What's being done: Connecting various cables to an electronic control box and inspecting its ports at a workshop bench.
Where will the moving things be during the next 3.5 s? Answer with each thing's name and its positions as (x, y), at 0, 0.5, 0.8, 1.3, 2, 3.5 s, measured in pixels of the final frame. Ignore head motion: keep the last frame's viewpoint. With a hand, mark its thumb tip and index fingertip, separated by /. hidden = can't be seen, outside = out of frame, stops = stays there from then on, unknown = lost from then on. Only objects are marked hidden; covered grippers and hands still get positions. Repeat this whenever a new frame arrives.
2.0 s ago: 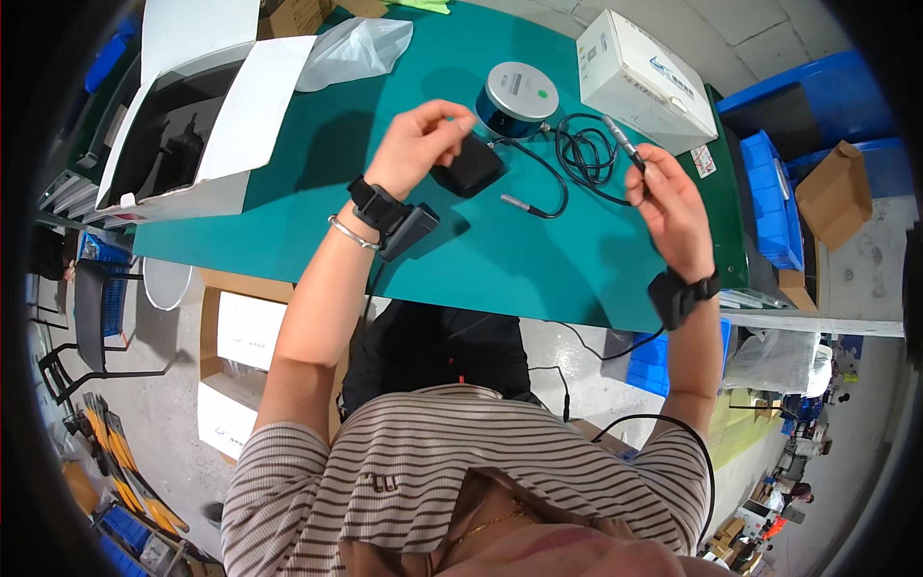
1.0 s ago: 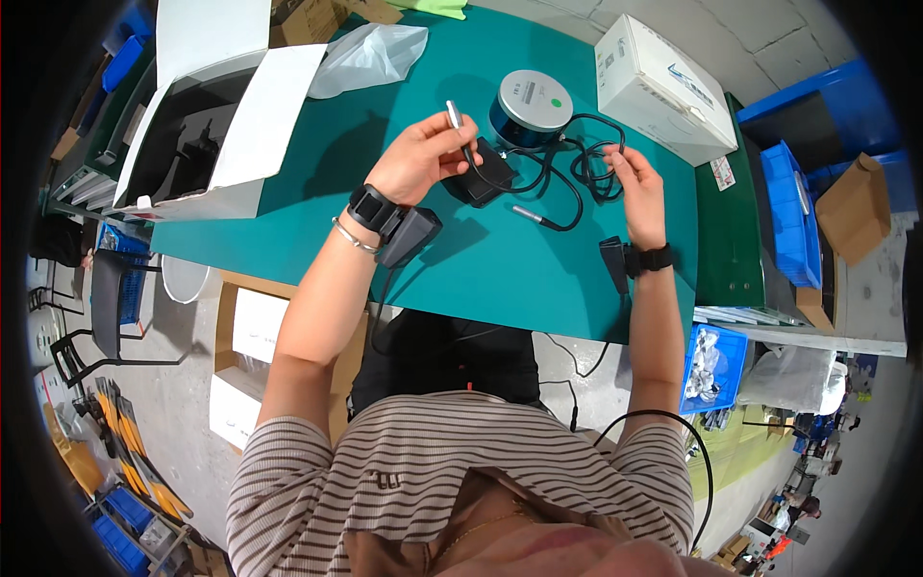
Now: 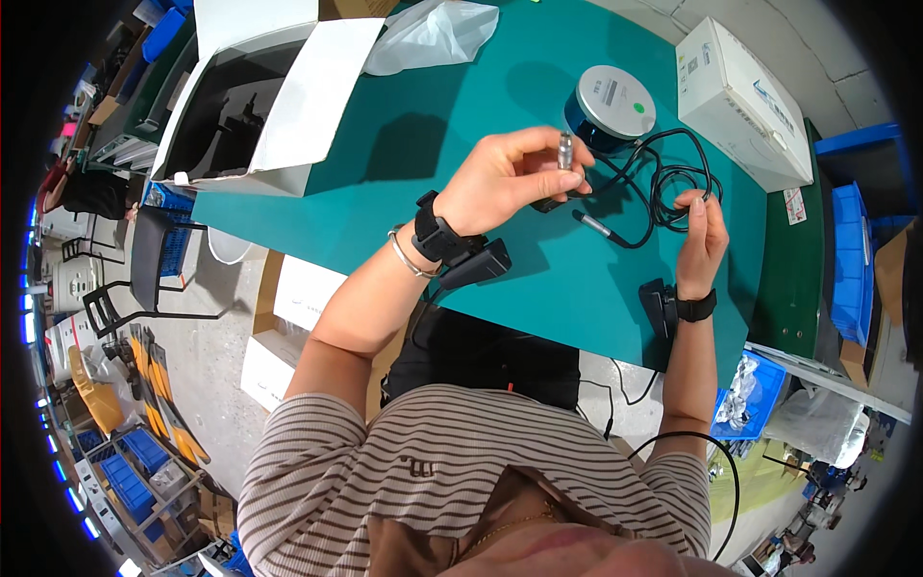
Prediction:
coiled black cable with silver plug: (672, 185) (668, 179) (669, 180) (671, 180) (666, 177) (661, 169)
left hand: (574, 178)/(581, 163) (529, 109)/(545, 95) (526, 111)/(540, 90) (495, 96)/(502, 94) (506, 105)/(516, 106) (540, 146)/(544, 143)
right hand: (699, 200)/(681, 201) (690, 193)/(700, 169) (689, 194)/(701, 170) (700, 192)/(712, 171) (691, 191)/(705, 170) (727, 233)/(722, 192)

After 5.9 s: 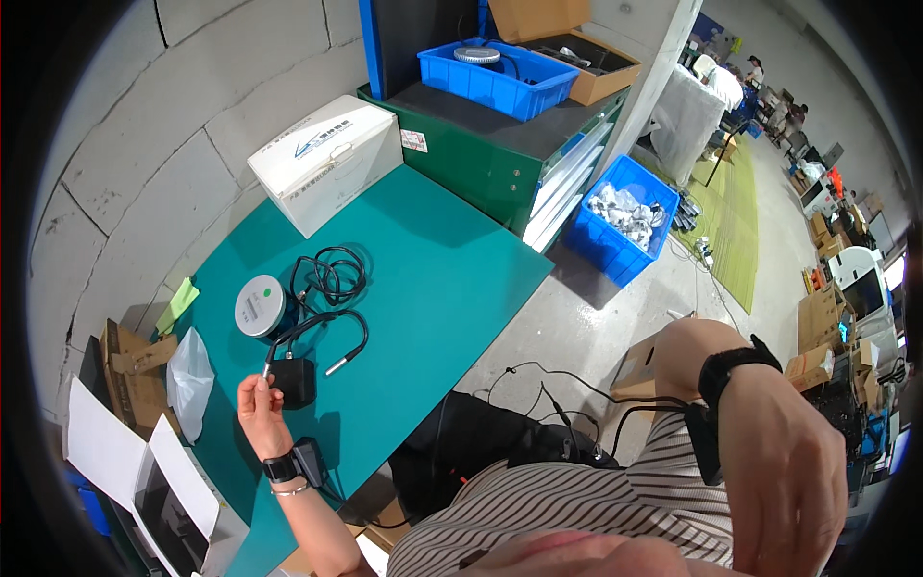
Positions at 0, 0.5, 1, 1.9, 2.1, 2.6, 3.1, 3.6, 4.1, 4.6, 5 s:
coiled black cable with silver plug: (330, 281) (329, 281) (329, 282) (329, 277) (328, 276) (326, 266) (273, 314) (284, 317) (309, 306) (321, 302) (322, 299)
open white box with black foam insert: (170, 512) (170, 512) (170, 512) (170, 512) (170, 512) (170, 512) (170, 512) (170, 512) (170, 512) (178, 530) (180, 525)
left hand: (258, 381)/(259, 377) (260, 379)/(261, 377) (262, 378)/(262, 370) (280, 382)/(284, 375) (274, 383)/(280, 375) (267, 384)/(270, 376) (262, 382)/(256, 374) (311, 384)/(275, 360) (207, 456)/(207, 439) (214, 495)/(227, 479) (216, 497)/(226, 489)

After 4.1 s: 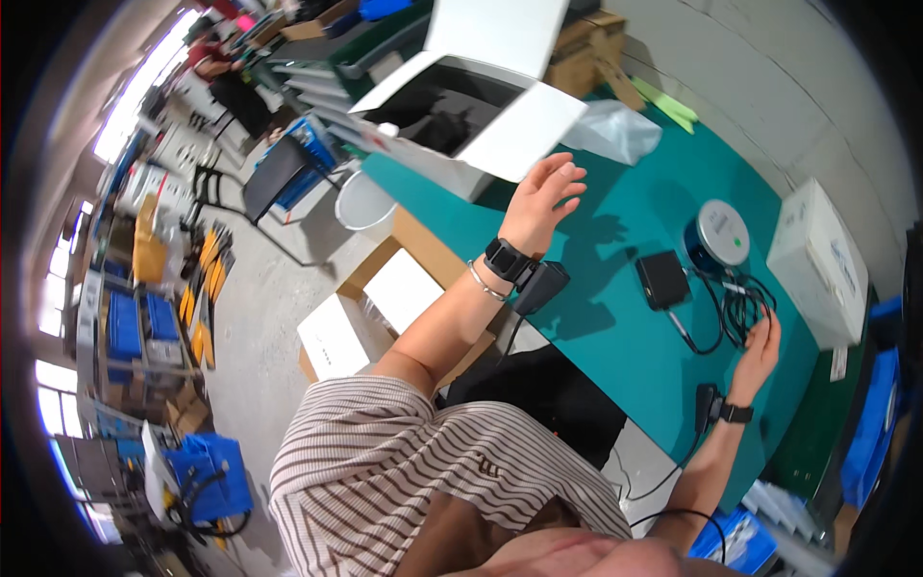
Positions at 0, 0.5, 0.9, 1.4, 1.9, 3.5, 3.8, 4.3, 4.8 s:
black control box with short lead: (662, 278) (662, 278) (662, 278) (662, 278) (662, 278) (662, 278) (662, 278) (662, 284) (719, 272)
left hand: (571, 169)/(579, 165) (512, 167)/(533, 184) (510, 169)/(519, 181) (662, 207)/(661, 216) (685, 215)/(683, 220) (682, 248)/(679, 240) (679, 253)/(676, 245) (676, 251)/(673, 244) (696, 235)/(693, 255)
right hand: (766, 322)/(763, 308) (768, 315)/(767, 300) (769, 315)/(769, 300) (769, 318)/(771, 304) (771, 323)/(771, 307) (766, 330)/(763, 314) (757, 326)/(770, 307) (651, 316)/(692, 275) (721, 292)/(731, 267)

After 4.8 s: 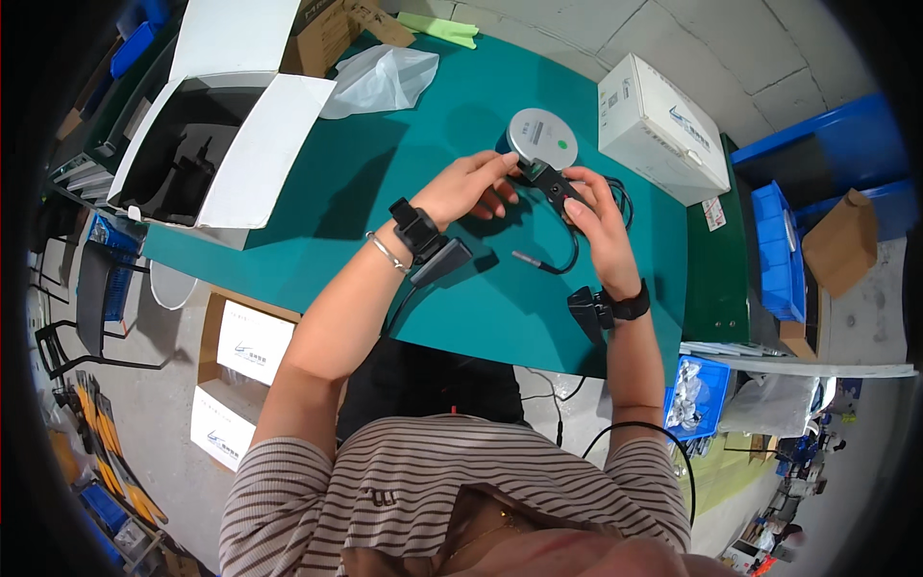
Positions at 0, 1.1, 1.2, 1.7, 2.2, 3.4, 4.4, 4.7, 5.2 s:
black control box with short lead: (557, 189) (557, 197) (557, 198) (557, 195) (559, 197) (553, 194) (529, 157) (533, 169) (526, 177)
left hand: (512, 156)/(516, 175) (517, 163)/(540, 168) (517, 163)/(540, 169) (520, 165)/(540, 170) (522, 167)/(543, 170) (520, 173)/(524, 131) (471, 145)/(477, 96) (480, 162)/(490, 114) (488, 144)/(500, 137)
right hand: (564, 206)/(565, 174) (579, 209)/(571, 182) (580, 209)/(572, 182) (584, 209)/(572, 183) (591, 209)/(572, 185) (616, 195)/(634, 175) (651, 200)/(626, 201) (641, 199)/(617, 199) (625, 194)/(597, 200)

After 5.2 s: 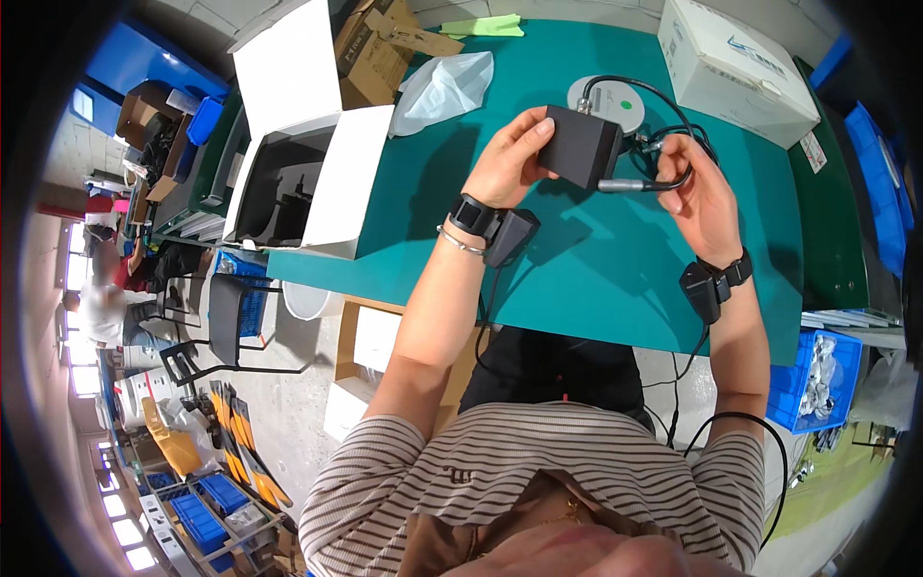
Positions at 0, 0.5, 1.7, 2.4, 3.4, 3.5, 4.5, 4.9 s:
black control box with short lead: (580, 146) (588, 203) (588, 214) stops
coiled black cable with silver plug: (669, 147) (669, 147) (685, 150) (728, 186) (658, 168) (658, 168) (631, 132) (634, 141)
left hand: (545, 123)/(561, 113) (579, 174)/(574, 183) (583, 199)/(583, 191) (586, 198)/(583, 189) (604, 189)/(604, 132) (606, 192)/(607, 135) (541, 120)/(556, 134) (544, 124)/(556, 137)
right hand: (696, 142)/(668, 154) (663, 171)/(663, 191) (700, 143)/(696, 132) (773, 209)/(763, 201) (688, 191)/(682, 181) (682, 192)/(676, 182) (680, 180)/(684, 163) (700, 172)/(708, 158)

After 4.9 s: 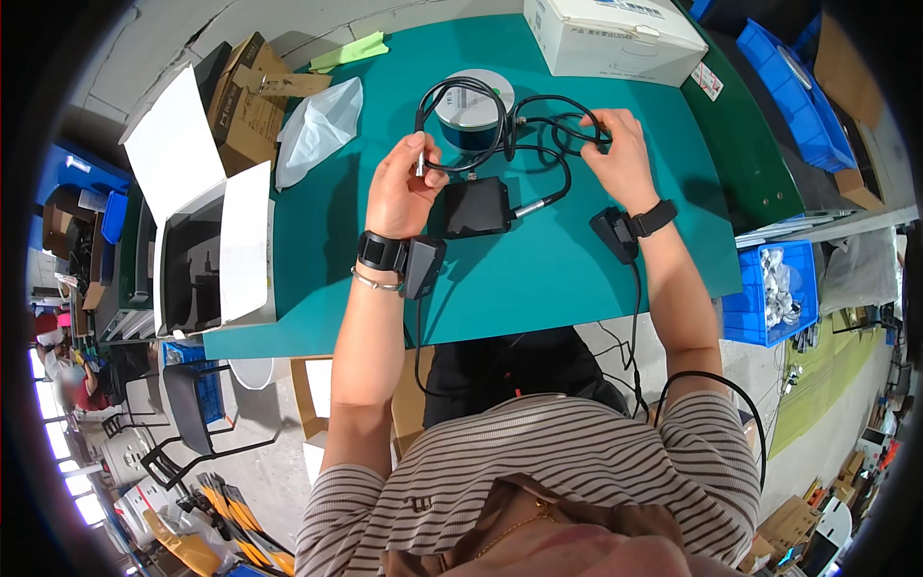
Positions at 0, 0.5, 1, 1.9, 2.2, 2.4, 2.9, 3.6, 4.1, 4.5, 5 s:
coiled black cable with silver plug: (499, 127) (503, 125) (513, 121) (512, 123) (537, 149) (534, 172) (526, 191) (528, 170) (572, 140) (573, 130) (572, 128)
left hand: (412, 137)/(429, 146) (403, 135)/(418, 152) (413, 141)/(421, 160) (405, 152)/(415, 132) (460, 184)/(464, 158) (481, 194)/(485, 169) (491, 214)/(484, 192) (473, 170)/(477, 129) (465, 164)/(471, 138) (457, 154)/(461, 130) (444, 147)/(460, 124)
right hand: (588, 135)/(593, 119) (598, 130)/(602, 108) (618, 113)/(620, 95) (629, 121)/(617, 112) (635, 118)/(603, 113) (583, 178)/(568, 145) (545, 232)/(521, 151) (557, 166)/(552, 143) (625, 116)/(605, 121) (631, 113)/(615, 122) (629, 114)/(615, 120)

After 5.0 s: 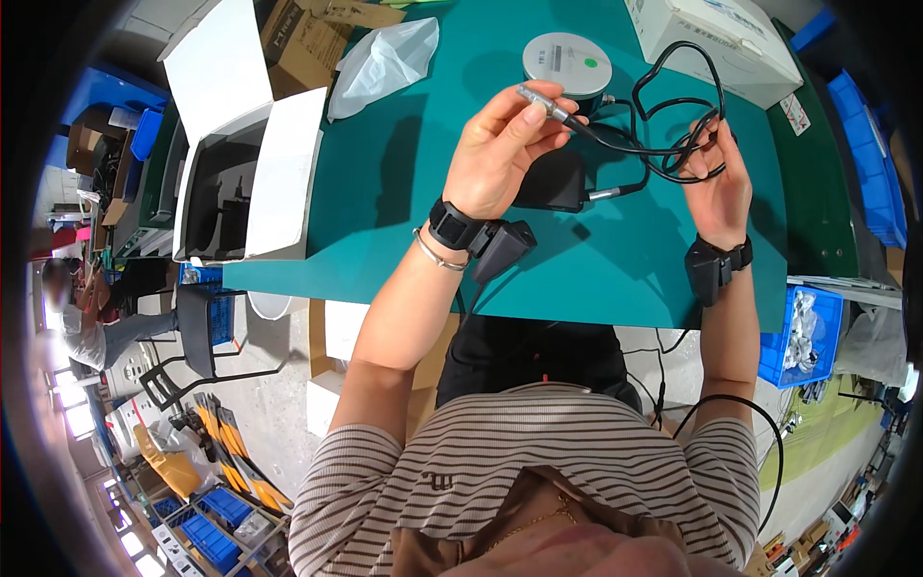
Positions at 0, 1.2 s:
coiled black cable with silver plug: (672, 124) (641, 134)
left hand: (535, 107)/(555, 87) (531, 125)/(536, 105)
right hand: (726, 126)/(712, 128) (696, 121)/(679, 164)

